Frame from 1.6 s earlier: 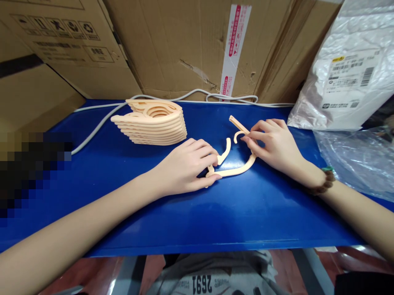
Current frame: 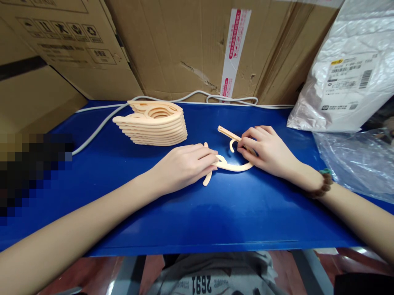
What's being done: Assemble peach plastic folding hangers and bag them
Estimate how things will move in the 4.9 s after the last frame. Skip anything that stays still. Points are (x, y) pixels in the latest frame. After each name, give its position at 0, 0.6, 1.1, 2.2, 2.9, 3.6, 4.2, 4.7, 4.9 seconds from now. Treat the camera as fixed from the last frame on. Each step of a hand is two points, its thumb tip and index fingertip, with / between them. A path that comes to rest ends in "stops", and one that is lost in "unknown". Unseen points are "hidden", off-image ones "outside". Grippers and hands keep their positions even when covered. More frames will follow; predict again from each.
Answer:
peach plastic folding hanger: (229, 157) (226, 159) (225, 164) (201, 162) (200, 157) (201, 155) stops
small peach plastic hanger hook: (208, 175) (208, 176) (208, 176) (225, 162) (234, 153) (236, 145) (236, 143) (239, 141) (242, 142)
left hand: (217, 166)/(216, 163) (216, 163)/(215, 162) (214, 163)/(208, 164) (205, 157)/(199, 147) (201, 147)/(200, 146) (193, 145)/(199, 146) (220, 171)/(219, 158) (218, 169)/(214, 165) (219, 167)/(216, 164)
right hand: (239, 149)/(238, 149) (236, 158)/(234, 157) (233, 165)/(231, 161) (228, 176)/(215, 147) (232, 166)/(219, 151) (243, 150)/(238, 149) (238, 147)/(237, 144) (242, 146)/(243, 145) (246, 143)/(245, 147)

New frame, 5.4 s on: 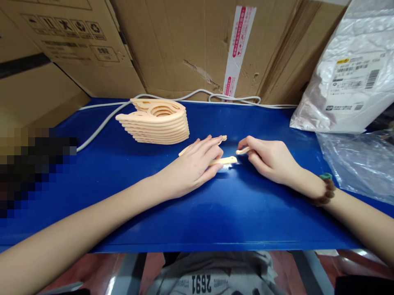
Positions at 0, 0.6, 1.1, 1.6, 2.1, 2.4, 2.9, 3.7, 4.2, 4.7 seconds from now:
small peach plastic hanger hook: (243, 151) (235, 162) (235, 158) (236, 158) (238, 157) (239, 157) (238, 158) (238, 158) (241, 157) (241, 159)
right hand: (248, 151)/(239, 151) (236, 163)/(239, 172) (237, 157)/(228, 157) (230, 165)/(227, 164) (231, 162)/(228, 161) (233, 162)/(227, 159) (233, 161)/(227, 160) (231, 159)/(239, 168) (231, 159)/(242, 167) (234, 164)/(243, 167)

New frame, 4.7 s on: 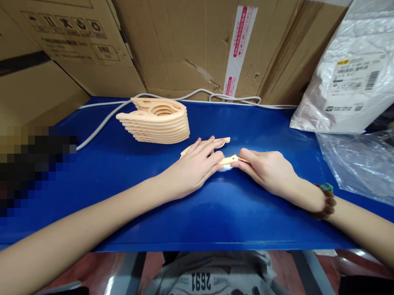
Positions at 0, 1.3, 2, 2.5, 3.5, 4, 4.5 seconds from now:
small peach plastic hanger hook: (241, 159) (243, 154) (242, 158) (242, 159) (239, 160) (242, 165) (245, 170)
right hand: (234, 164)/(243, 167) (231, 158)/(247, 164) (232, 160)/(244, 168) (234, 163)/(243, 163) (233, 163)/(248, 164) (232, 166)/(244, 165) (232, 174)/(248, 175)

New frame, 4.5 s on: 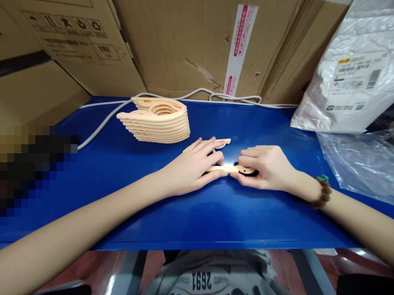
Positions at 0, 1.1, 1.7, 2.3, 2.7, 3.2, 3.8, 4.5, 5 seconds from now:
peach plastic folding hanger: (214, 157) (216, 164) (215, 168) (215, 164) (215, 162) (216, 159) (215, 158) (227, 158) (225, 163)
small peach plastic hanger hook: (245, 170) (245, 169) (231, 181) (225, 177) (219, 175) (219, 168) (218, 167) (238, 161) (234, 156)
left hand: (225, 172)/(220, 166) (218, 160)/(221, 146) (218, 161)/(220, 152) (217, 155)/(221, 152) (216, 151)/(222, 149) (215, 153)/(222, 149) (211, 156)/(222, 151) (214, 165)/(227, 144) (226, 182)/(227, 144)
right hand: (232, 174)/(248, 174) (231, 179)/(239, 161) (227, 203)/(223, 183) (235, 189)/(222, 181) (238, 184)/(220, 179) (239, 169)/(224, 167) (238, 160)/(227, 159) (237, 154)/(233, 149) (229, 175)/(225, 150)

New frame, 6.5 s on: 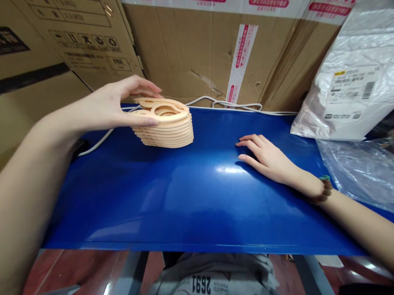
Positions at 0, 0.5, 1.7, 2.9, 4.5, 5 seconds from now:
left hand: (160, 121)/(159, 93) (161, 125)/(164, 96) (162, 123)/(161, 87) (228, 168)/(227, 149) (226, 169)/(227, 151) unknown
right hand: (239, 158)/(235, 147) (238, 158)/(235, 147) (239, 159)/(237, 146) (237, 161)/(235, 146) (339, 174)/(357, 162) (332, 178)/(335, 174)

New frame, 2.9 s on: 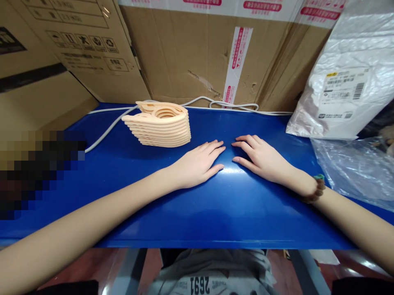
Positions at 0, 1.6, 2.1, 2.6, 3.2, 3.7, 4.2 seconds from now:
clear plastic bag: (356, 170) (356, 170) (354, 167) (313, 170) (248, 176) (245, 178) (241, 171)
right hand: (234, 160)/(232, 145) (331, 171)/(349, 160) (325, 175)/(328, 172) unknown

